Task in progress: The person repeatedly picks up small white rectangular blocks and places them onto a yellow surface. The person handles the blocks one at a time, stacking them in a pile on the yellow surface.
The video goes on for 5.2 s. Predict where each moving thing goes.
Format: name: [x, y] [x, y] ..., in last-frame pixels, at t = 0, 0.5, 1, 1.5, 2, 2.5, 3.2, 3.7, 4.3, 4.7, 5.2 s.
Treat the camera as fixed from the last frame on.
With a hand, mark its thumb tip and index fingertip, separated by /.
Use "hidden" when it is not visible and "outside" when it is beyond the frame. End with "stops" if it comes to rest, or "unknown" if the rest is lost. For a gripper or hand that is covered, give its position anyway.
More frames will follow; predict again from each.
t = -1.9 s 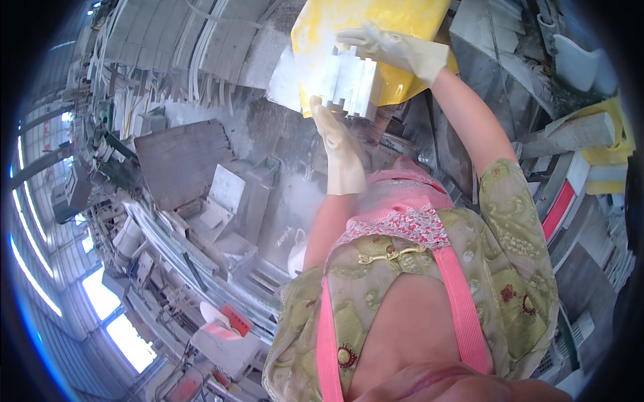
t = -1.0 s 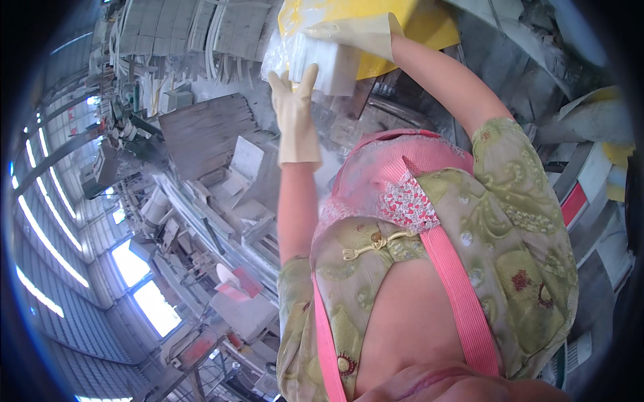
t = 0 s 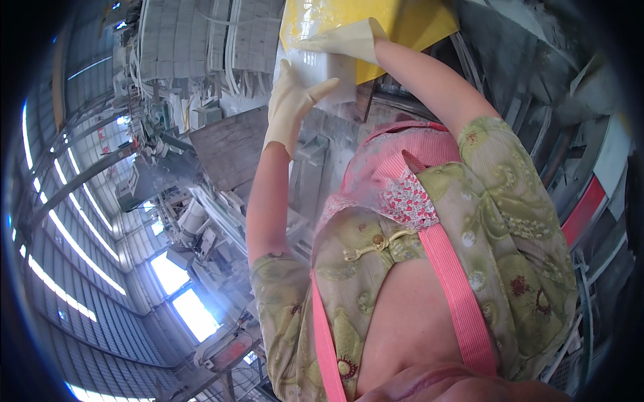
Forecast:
stack of white square tiles: [324, 75] [320, 69] [303, 79] outside outside outside outside outside outside outside outside
left hand: [335, 87]/[284, 66] [343, 74]/[302, 67] [301, 78]/[312, 65] outside outside outside outside outside outside outside outside
right hand: [311, 52]/[306, 38] [319, 49]/[310, 49] [350, 25]/[348, 9] [357, 34]/[353, 12] [352, 34]/[351, 13] [351, 33]/[349, 13] outside outside outside outside outside

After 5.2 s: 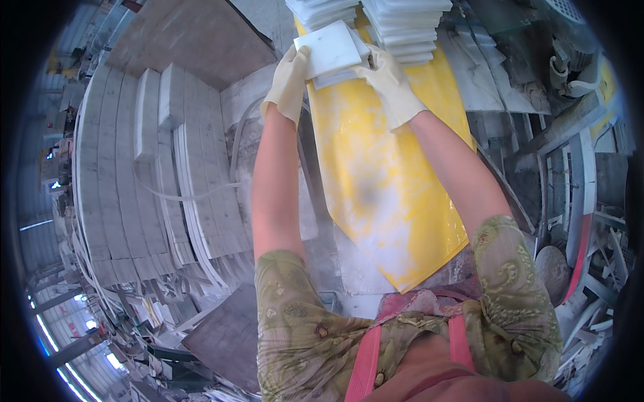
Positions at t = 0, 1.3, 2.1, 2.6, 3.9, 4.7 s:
left hand: [306, 47]/[309, 44] [306, 44]/[291, 55] [436, 218]/[434, 229] [469, 236]/[468, 229] [474, 213]/[466, 207] [474, 216]/[466, 213]
right hand: [347, 72]/[354, 51] [350, 56]/[349, 39] [552, 235]/[543, 240] [554, 241]/[554, 243] [557, 234]/[560, 233] [561, 232]/[563, 233]

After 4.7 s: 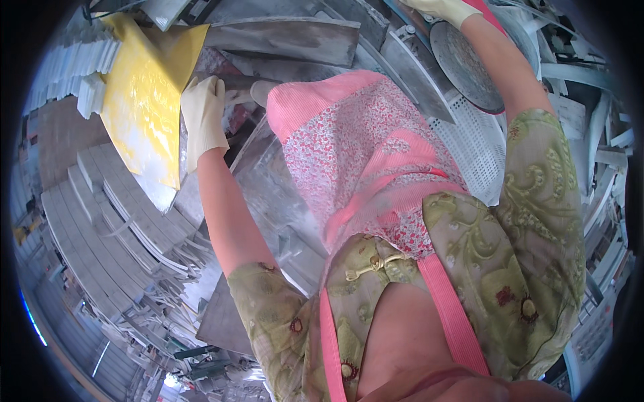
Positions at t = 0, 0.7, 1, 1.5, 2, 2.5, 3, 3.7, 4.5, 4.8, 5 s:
white marble tile: hidden hidden hidden outside outside outside outside [259, 234] [271, 272] [300, 339] [338, 362]
left hand: [219, 79]/[215, 84] [210, 86]/[208, 87] [207, 90]/[203, 91] [214, 82]/[211, 92] [216, 80]/[213, 88] [215, 80]/[213, 89] [168, 106]/[169, 97] [249, 229]/[252, 218] [258, 260]/[256, 254] [289, 335]/[284, 337] [329, 360]/[323, 362]
right hand: [422, 3]/[425, 2] [397, 0]/[406, 2] [394, 2]/[403, 5] outside [457, 15]/outside [454, 7]/outside outside [212, 257]/[204, 250] [220, 227]/[209, 221] [232, 228]/[232, 224] [232, 218]/[238, 216]

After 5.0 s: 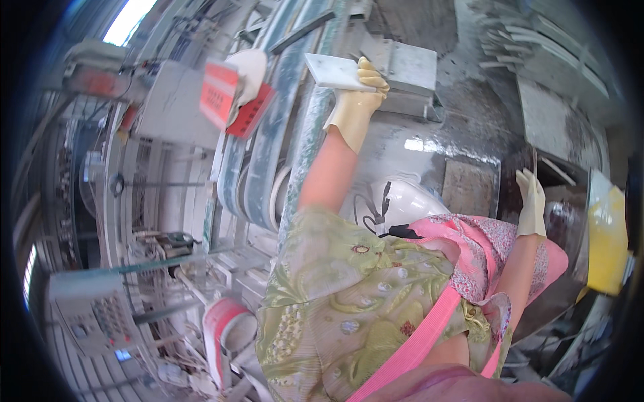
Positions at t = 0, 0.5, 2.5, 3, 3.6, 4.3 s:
white marble tile: [337, 72] [306, 93] [605, 230] [601, 221] stops
left hand: [347, 63]/[358, 60] [310, 80]/[321, 78] [603, 255]/[598, 245] [604, 227]/[603, 222] [602, 229]/[601, 222] [593, 236]/[592, 224]
right hand: [534, 172]/[525, 166] [535, 173]/[528, 169] [598, 236]/[603, 231] [445, 400]/outside outside outside

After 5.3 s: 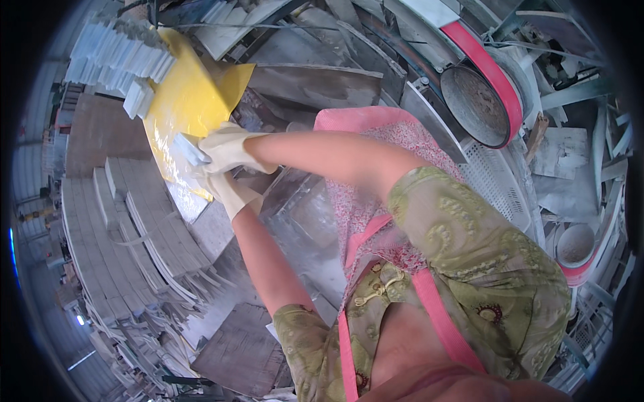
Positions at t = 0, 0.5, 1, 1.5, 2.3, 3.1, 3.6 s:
white marble tile: [185, 153] [185, 159] [185, 167] [186, 170] [197, 149] [188, 153] [187, 155]
white marble tile: [194, 148] [194, 154] [195, 161] [195, 164] [202, 144] hidden hidden
white marble tile: hidden [441, 18] [430, 15] outside [210, 122] [199, 145] [199, 148]
left hand: [208, 148]/[203, 149] [207, 147]/[201, 158] [202, 158]/[196, 162] [205, 157]/[196, 167] [233, 146]/[195, 157] [211, 138]/[202, 158] [216, 141]/[210, 154]
right hand: [199, 175]/[208, 156] [450, 28]/[448, 7] [432, 25]/[434, 7] [418, 11]/outside [200, 126]/[214, 123] [421, 29]/[421, 36] [458, 135]/[470, 139]

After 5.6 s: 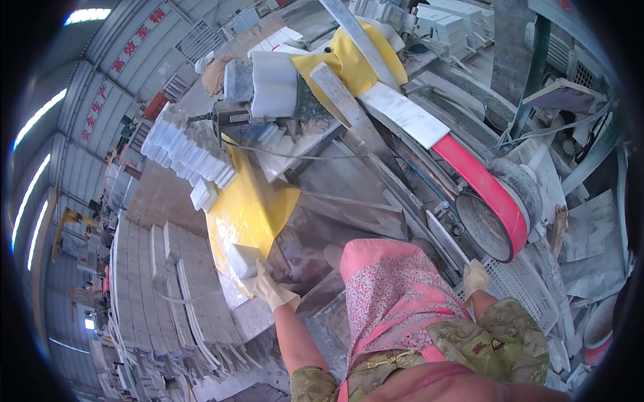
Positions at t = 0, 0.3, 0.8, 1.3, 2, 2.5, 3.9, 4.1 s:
left hand: [258, 260]/[241, 267] [258, 258]/[243, 265] [259, 259]/[250, 266] [265, 252]/[255, 261] stops
right hand: [465, 266]/[471, 268] [465, 265]/[471, 268] [468, 265]/[472, 265] [470, 259]/[476, 259] stops

